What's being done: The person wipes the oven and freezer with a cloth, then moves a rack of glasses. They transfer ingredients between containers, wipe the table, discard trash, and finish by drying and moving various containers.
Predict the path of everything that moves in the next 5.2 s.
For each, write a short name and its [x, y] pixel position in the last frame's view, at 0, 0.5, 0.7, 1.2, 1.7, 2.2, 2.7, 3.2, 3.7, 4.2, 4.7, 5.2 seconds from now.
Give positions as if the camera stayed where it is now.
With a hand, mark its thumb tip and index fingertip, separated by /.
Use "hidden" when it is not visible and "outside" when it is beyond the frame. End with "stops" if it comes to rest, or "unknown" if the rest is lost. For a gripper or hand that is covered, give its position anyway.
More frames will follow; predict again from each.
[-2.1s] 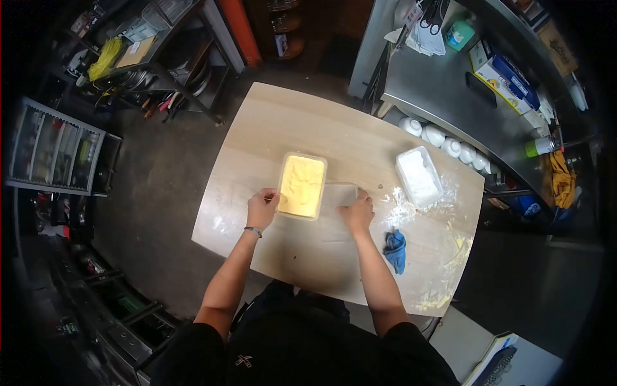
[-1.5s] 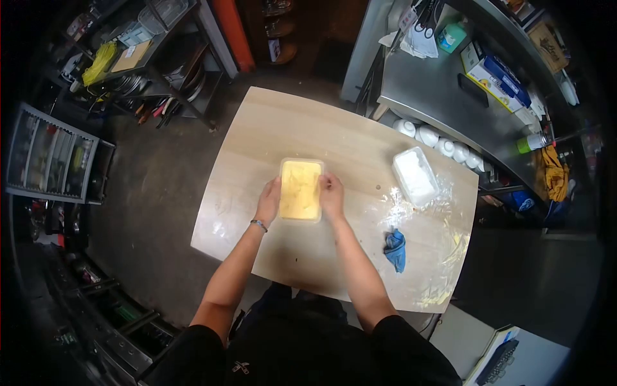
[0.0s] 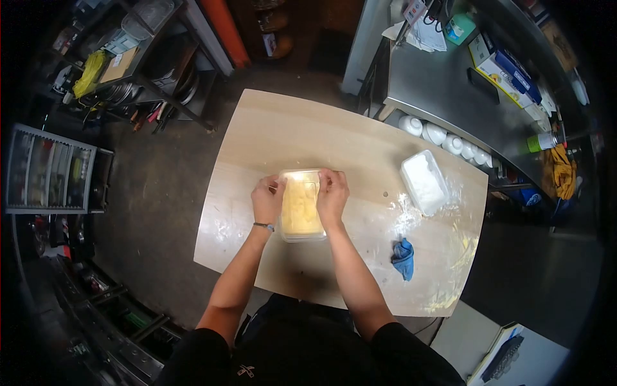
plastic container of yellow powder: [302, 206] [303, 204] [305, 205] [303, 201] [318, 209] [316, 266] [298, 316] [301, 344] [360, 361] [405, 368] [437, 369] [463, 365]
clear plastic lid: [302, 204] [303, 202] [305, 203] [303, 199] [318, 208] [302, 266] [286, 317] [293, 345] [356, 362] [403, 368] [437, 369] [463, 365]
plastic container of white powder: [425, 182] [425, 182] [425, 182] [430, 182] [416, 185] [349, 226] stops
blue cloth: [403, 259] [403, 259] [403, 259] [403, 259] [403, 259] [404, 245] [437, 262] [434, 270] stops
left hand: [283, 177]/[278, 176] [282, 170]/[280, 168] [288, 174]/[279, 157] [293, 201]/[284, 203] [309, 213]/[314, 203] [292, 269]/[309, 256] [274, 327]/[289, 310] [285, 352]/[298, 335] [439, 341]/[439, 334] [444, 370]/[444, 367] [436, 368]/[437, 367] [465, 367]/[462, 361]
right hand: [323, 172]/[324, 169] [323, 170]/[323, 167] [320, 176]/[331, 163] [406, 186]/[433, 174] [431, 189]/[432, 191] [405, 257]/[418, 246] [461, 293]/[458, 290] [450, 305]/[463, 292] [454, 338]/[452, 335] outside [364, 381]/[361, 380] [415, 375]/[413, 374]

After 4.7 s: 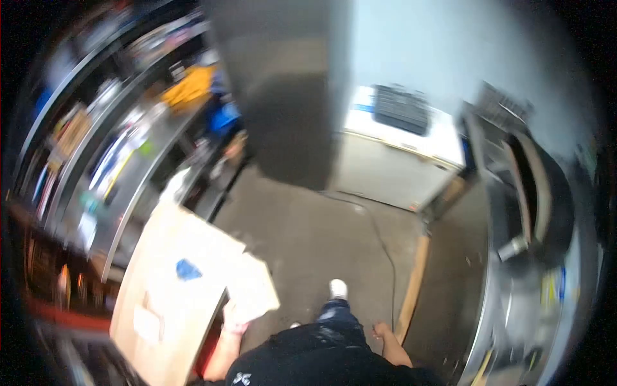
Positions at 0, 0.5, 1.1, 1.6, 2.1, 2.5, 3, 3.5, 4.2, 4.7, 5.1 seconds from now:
plastic container of yellow powder: [254, 287] [284, 236] [233, 191] [195, 181] [198, 191] [194, 189] [190, 186] [187, 179] [179, 188] [188, 188] [191, 176]
clear plastic lid: [251, 288] [280, 235] [228, 187] [190, 176] [193, 187] [190, 185] [185, 182] [181, 173] [174, 182] [183, 181] [187, 168]
white and pink towel: hidden hidden hidden hidden hidden hidden [221, 157] [178, 162] [175, 174] [153, 155] [181, 161]
left hand: [236, 293]/[247, 288] [271, 240]/[279, 236] [223, 192]/[230, 192] [186, 179]/[193, 181] [190, 188]/[196, 192] unknown
right hand: [373, 324]/[372, 327] [389, 253]/[388, 256] [329, 197]/[332, 197] [240, 159]/[239, 154] [214, 167]/[213, 160] [212, 169]/[211, 162] [210, 173]/[209, 169] [195, 143]/[185, 161] [175, 175]/[171, 189] [167, 159]/[152, 160] [164, 161]/[168, 177]

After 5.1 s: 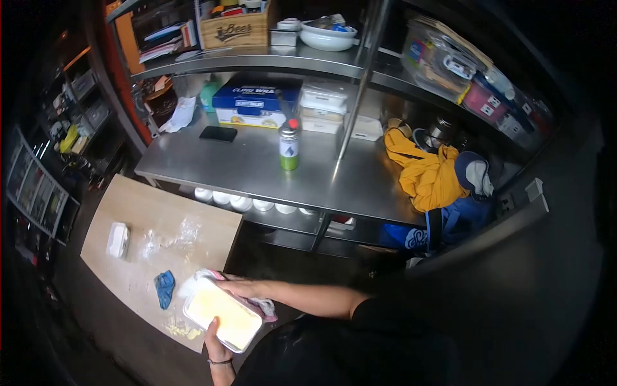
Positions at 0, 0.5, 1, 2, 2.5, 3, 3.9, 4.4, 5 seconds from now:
plastic container of yellow powder: [223, 315] [271, 238] [303, 243] [391, 135] [366, 113] [367, 119] stops
clear plastic lid: [223, 315] [275, 236] [309, 238] [396, 131] [371, 109] stops
plastic container of white powder: [119, 239] [119, 239] [119, 239] [119, 239] [119, 239] [119, 239] [119, 239] [120, 239] [153, 228]
white and pink towel: [236, 292] [310, 260] [338, 208] [368, 226] [375, 246] [365, 254] [325, 279] [319, 297] [171, 210]
left hand: [215, 318]/[218, 307] [264, 238]/[275, 227] [298, 240]/[301, 237] [387, 128]/[389, 129] [364, 111]/[366, 119] [401, 154]/[393, 165] [131, 261]/[131, 268] [115, 249]/[119, 257] [146, 239]/[143, 235]
right hand: [215, 275]/[213, 274] [326, 237]/[303, 240] [350, 217]/[343, 218] [364, 221]/[360, 212] [377, 244]/[375, 234] [370, 254]/[366, 245] [327, 280]/[327, 278] [310, 293]/[313, 292] [180, 235]/[173, 211]

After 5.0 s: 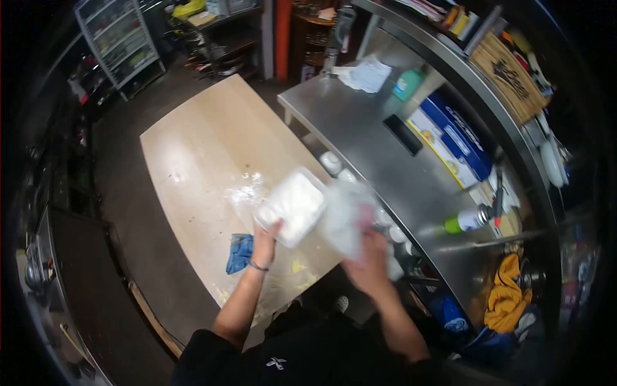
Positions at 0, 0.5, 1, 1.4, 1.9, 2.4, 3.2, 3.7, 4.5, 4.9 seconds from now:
plastic container of white powder: [293, 207] [328, 255] [407, 280] [498, 286] [521, 225] hidden hidden hidden hidden hidden
white and pink towel: [351, 222] [349, 216] [416, 312] [475, 309] [511, 245] [432, 305] [204, 376] [173, 339] [140, 274] [138, 288]
left hand: [279, 219]/[270, 203] [306, 256]/[307, 240] [394, 283]/[391, 268] [481, 313]/[485, 287] [430, 310]/[432, 301] [439, 305]/[426, 286] [197, 371]/[193, 360] [169, 339]/[169, 332] [136, 268]/[138, 266] [133, 283]/[136, 283]
right hand: [345, 257]/[357, 229] [363, 221]/[345, 218] [429, 294]/[415, 291] [501, 304]/[497, 295] [533, 235]/[525, 233] [449, 299]/[435, 289] [239, 298]/[247, 281] [226, 261]/[235, 246] [164, 251]/[164, 245] [197, 199]/[199, 205]

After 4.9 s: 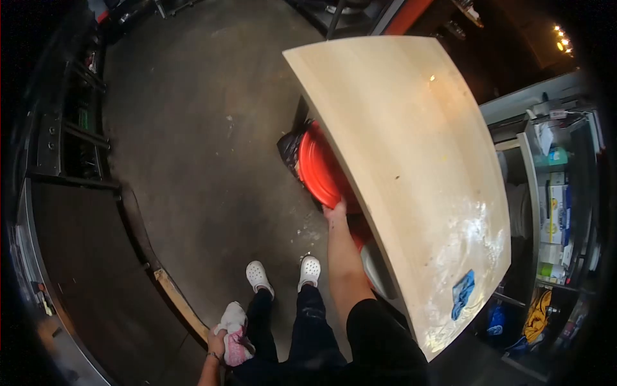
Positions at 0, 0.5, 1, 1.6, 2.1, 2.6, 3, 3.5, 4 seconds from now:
white and pink towel: [234, 334] [232, 336] [219, 340] [205, 348] [203, 344] [201, 342] [205, 341] [206, 342] [206, 337]
round red bin lid: [321, 169] [315, 214] [306, 240] [280, 179] [280, 179] [278, 179] [282, 171] [288, 168] [309, 171]
trash bin with black liner: [310, 174] [298, 225] [296, 234] [293, 246] stops
left hand: [224, 328]/[226, 323] [222, 329]/[224, 325] [209, 334]/[211, 329] [196, 344]/[197, 338] [193, 339]/[195, 334] [193, 337]/[195, 331] [195, 337]/[195, 332] [198, 338]/[199, 333] [200, 326]/[203, 322]
right hand: [340, 189]/[331, 193] [320, 254]/[322, 249] [327, 278]/[338, 273] [285, 168]/[301, 178] [285, 164]/[295, 163] [270, 185]/[289, 175] [278, 176]/[282, 164] [275, 173]/[289, 177] [280, 245]/[283, 236]

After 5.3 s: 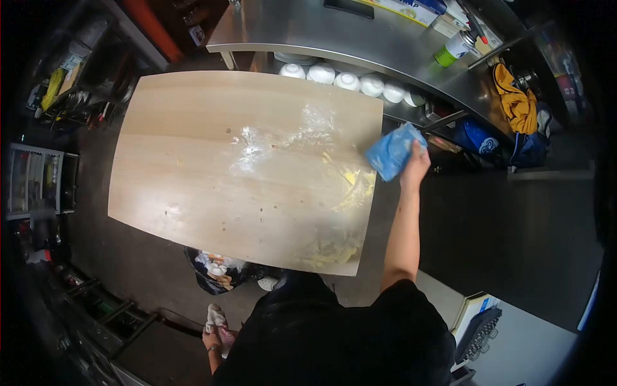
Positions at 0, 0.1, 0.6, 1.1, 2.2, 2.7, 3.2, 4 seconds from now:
blue cloth: [394, 152] [380, 136] [310, 147] [292, 143] [306, 125] [285, 174] [369, 259] [375, 235]
white and pink towel: [220, 328] [220, 329] [219, 331] [226, 338] [220, 329] [219, 328] [218, 338] [221, 344]
left hand: [213, 323]/[207, 322] [215, 326]/[209, 326] [212, 328]/[206, 327] [222, 335]/[217, 335] [213, 326]/[210, 325] [213, 326]/[212, 325] [213, 337]/[212, 335] [217, 343]/[215, 340]
right hand: [418, 138]/[411, 135] [380, 136]/[380, 139] [321, 121]/[324, 134] [267, 137]/[273, 131] [328, 111]/[323, 111] [283, 161]/[285, 164] [370, 251]/[367, 248] [376, 228]/[370, 233]

